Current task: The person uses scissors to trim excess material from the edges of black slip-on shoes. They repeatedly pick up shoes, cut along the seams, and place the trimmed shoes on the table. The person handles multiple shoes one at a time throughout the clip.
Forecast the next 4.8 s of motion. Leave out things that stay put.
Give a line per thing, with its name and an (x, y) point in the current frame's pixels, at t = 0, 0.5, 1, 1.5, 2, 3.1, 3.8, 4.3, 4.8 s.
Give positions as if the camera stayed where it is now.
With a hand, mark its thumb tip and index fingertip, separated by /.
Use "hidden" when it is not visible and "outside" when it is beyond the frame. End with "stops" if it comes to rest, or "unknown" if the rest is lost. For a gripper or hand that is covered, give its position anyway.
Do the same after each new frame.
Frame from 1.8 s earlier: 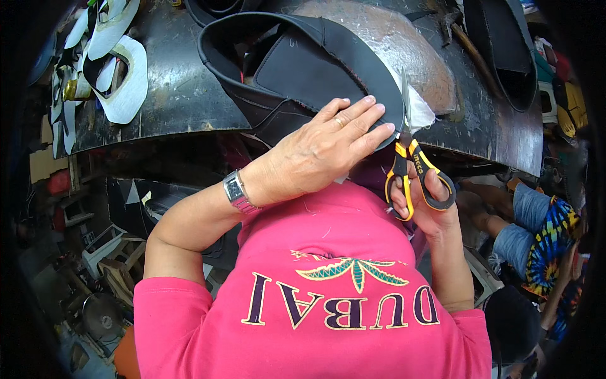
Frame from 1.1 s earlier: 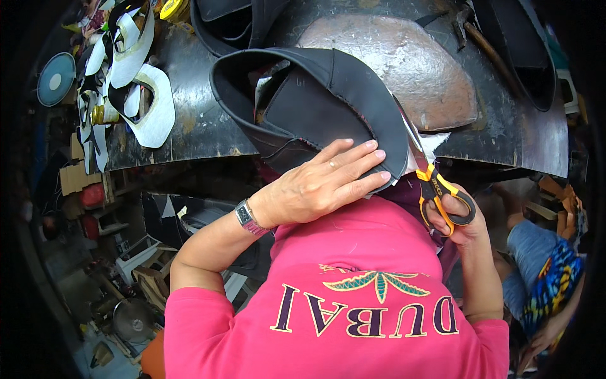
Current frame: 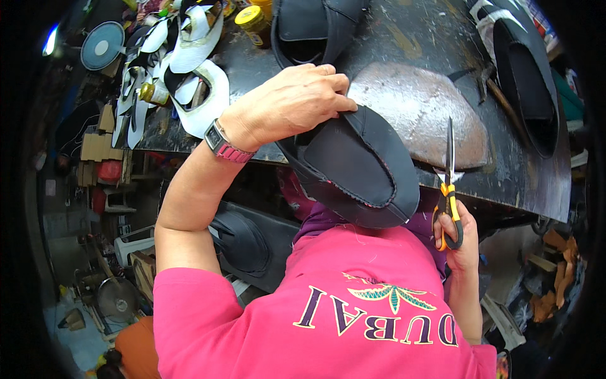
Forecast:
yellow and black scissors: (449, 189) (449, 188) (521, 172) stops
black slip-on shoe upper: (348, 161) (295, 52) (312, 55) stops
black slip-on shoe upper: (526, 83) (526, 83) (526, 83) (528, 83) (488, 129) (417, 159) (412, 160) (411, 161) (396, 170)
left hand: (333, 113)/(354, 101) (255, 69)/(246, 52) (271, 44)/(263, 24) (359, 94)/(367, 75) (450, 142)/(455, 142) (412, 138)/(413, 110) (415, 111)/(409, 88) (410, 108)/(415, 78) (374, 98)/(376, 72)
right hand: (439, 214)/(441, 212) (442, 211)/(446, 207) (520, 192)/(533, 195) (550, 133)/(558, 129) (525, 200)/(530, 192) (474, 120)/(466, 112) (443, 118)/(447, 103) (523, 190)/(530, 182) (521, 189)/(531, 181)

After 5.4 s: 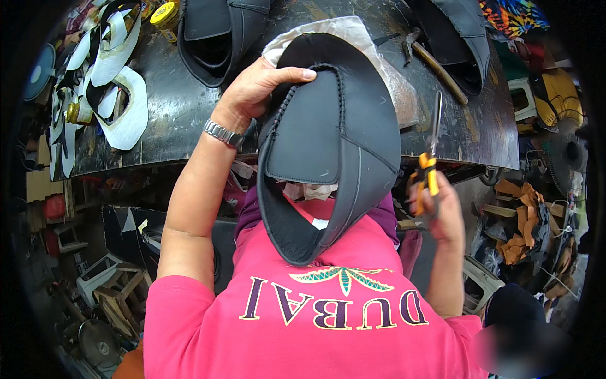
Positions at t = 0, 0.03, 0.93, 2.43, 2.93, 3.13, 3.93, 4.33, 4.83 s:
yellow and black scissors: (429, 163) (418, 164) (395, 166) (397, 173) (400, 173) (400, 180) (397, 159) stops
black slip-on shoe upper: (328, 147) (328, 142) (318, 153) (311, 160) (306, 161) (305, 160) (320, 118) (301, 98) (300, 102)
left hand: (314, 76)/(316, 50) (316, 76)/(319, 50) (323, 90)/(331, 61) (337, 107)/(344, 91) (343, 119)/(353, 106) (342, 126)/(354, 114) (383, 87)/(386, 68) (366, 139)/(383, 107) (355, 150)/(384, 113)
right hand: (430, 185)/(424, 174) (420, 191)/(410, 175) (391, 194)/(387, 180) (399, 203)/(385, 183) (400, 205)/(394, 187) (402, 210)/(397, 191) (416, 178)/(388, 185) (411, 178)/(384, 184) (421, 178)/(389, 191)

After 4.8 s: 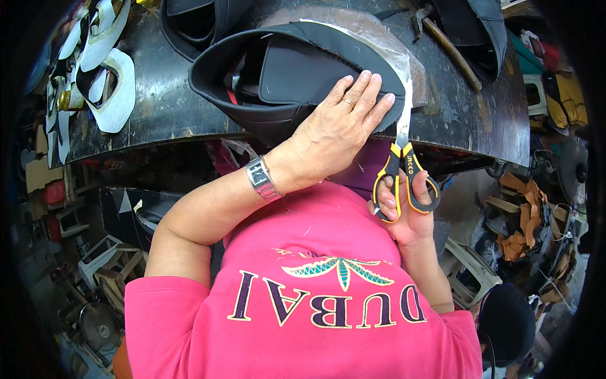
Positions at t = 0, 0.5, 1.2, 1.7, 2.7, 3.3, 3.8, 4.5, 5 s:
yellow and black scissors: (402, 152) (403, 150) (406, 165) (398, 165) (396, 158) (384, 143) (370, 143) (360, 152) (362, 151)
black slip-on shoe upper: (294, 81) (293, 80) (291, 82) (288, 83) (280, 98) (272, 102) (267, 117) (262, 135) (261, 137)
left hand: (355, 136)/(389, 96) (357, 134)/(386, 102) (351, 139)/(383, 101) (343, 149)/(375, 110) (330, 161)/(368, 131) (309, 168)/(355, 149) (288, 188)/(337, 175) (276, 213)/(318, 207) (277, 218)/(316, 204)
right hand: (427, 171)/(391, 183) (427, 170)/(390, 173) (426, 186)/(399, 191) (428, 182)/(385, 183) (419, 175)/(393, 184) (408, 158)/(382, 168) (389, 161)/(367, 169) (374, 176)/(357, 169) (374, 172)/(363, 163)

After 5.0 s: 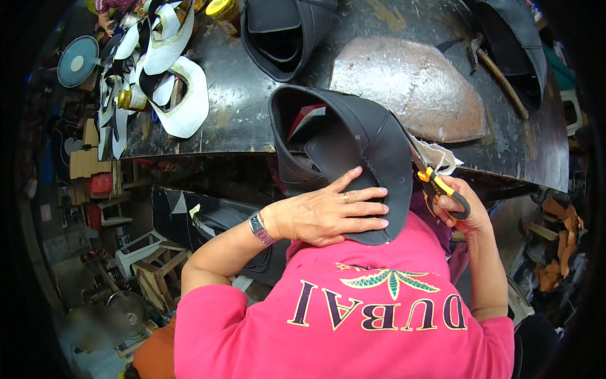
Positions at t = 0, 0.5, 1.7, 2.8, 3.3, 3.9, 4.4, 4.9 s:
yellow and black scissors: (429, 177) (416, 177) (435, 127) (460, 22) (545, 55) (512, 126) (497, 134) (502, 123)
black slip-on shoe upper: (343, 159) (341, 163) (274, 31) (276, 5) stops
black slip-on shoe upper marked 18: (513, 49) (513, 49) (513, 49) (513, 49) (510, 40) (431, 98) (393, 112) (404, 147)
left hand: (348, 235)/(387, 224) (347, 104)/(361, 97) (239, 70)/(220, 48) (263, 50)/(249, 23) (445, 131)/(455, 113) (405, 82)/(407, 78) (372, 84)/(377, 75) (372, 145)/(398, 87)
right hand: (440, 198)/(427, 188) (433, 187)/(421, 196) (423, 149)/(425, 143) (442, 48)/(461, 48) (550, 78)/(555, 71) (498, 153)/(513, 150) (498, 154)/(514, 148) (503, 117)/(497, 94)

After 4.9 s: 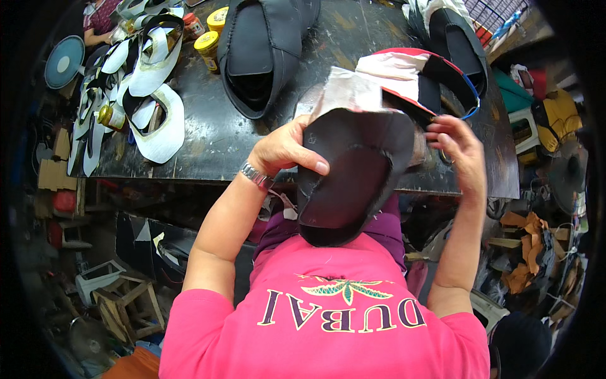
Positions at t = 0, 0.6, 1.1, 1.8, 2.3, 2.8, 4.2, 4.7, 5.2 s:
yellow and black scissors: (440, 147) (444, 131) (444, 131) (429, 117) (446, 151) (400, 190) (399, 212) (408, 214) (406, 203)
black slip-on shoe upper marked 18: (352, 173) (357, 164) (351, 161) (332, 170) (324, 173) (334, 181) (296, 207) (305, 208) (336, 149)
left hand: (325, 173)/(348, 126) (339, 154)/(351, 119) (355, 124)/(363, 94) (325, 123)/(338, 97) (310, 115)/(313, 92) (329, 122)/(334, 92) (335, 162)/(350, 146) (351, 172)/(350, 165) (393, 142)/(398, 133)
right hand: (442, 142)/(437, 125) (422, 150)/(405, 129) (384, 126)/(395, 94) (435, 124)/(436, 113) (453, 179)/(451, 172) (401, 219)/(383, 198) (403, 234)/(396, 224) (412, 238)/(407, 226) (415, 216)/(400, 227)

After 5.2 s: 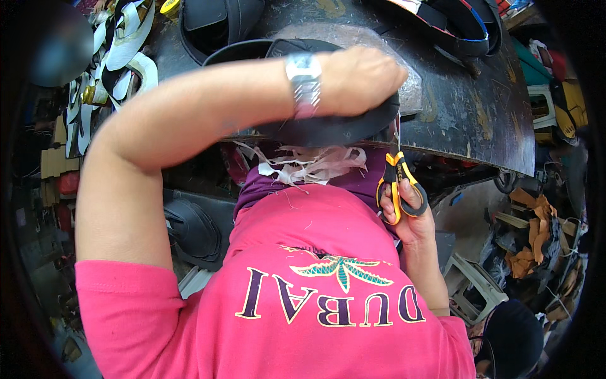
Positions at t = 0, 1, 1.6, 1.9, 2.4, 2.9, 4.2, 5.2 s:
yellow and black scissors: (397, 161) (396, 171) (400, 169) (396, 157) (386, 150) (460, 135) (475, 106) hidden
black slip-on shoe upper marked 18: (308, 95) (287, 93) (283, 104) (282, 106) (285, 111) (277, 137) outside outside
white strip of lining fabric: hidden hidden hidden hidden hidden (360, 131) (360, 131) (280, 130)
left hand: (380, 86)/(387, 77) (350, 149)/(376, 116) (334, 162)/(366, 143) (327, 165)/(358, 149) (324, 177)/(352, 166) (293, 146)/(325, 109) (207, 26)/(194, 5) (297, 136)/(281, 89)
right hand: (407, 179)/(390, 189) (410, 188)/(392, 199) (416, 182)/(399, 189) (412, 169)/(398, 182) (399, 164)/(391, 177) (452, 156)/(460, 163) (477, 124)/(486, 125) (436, 44)/(437, 20)

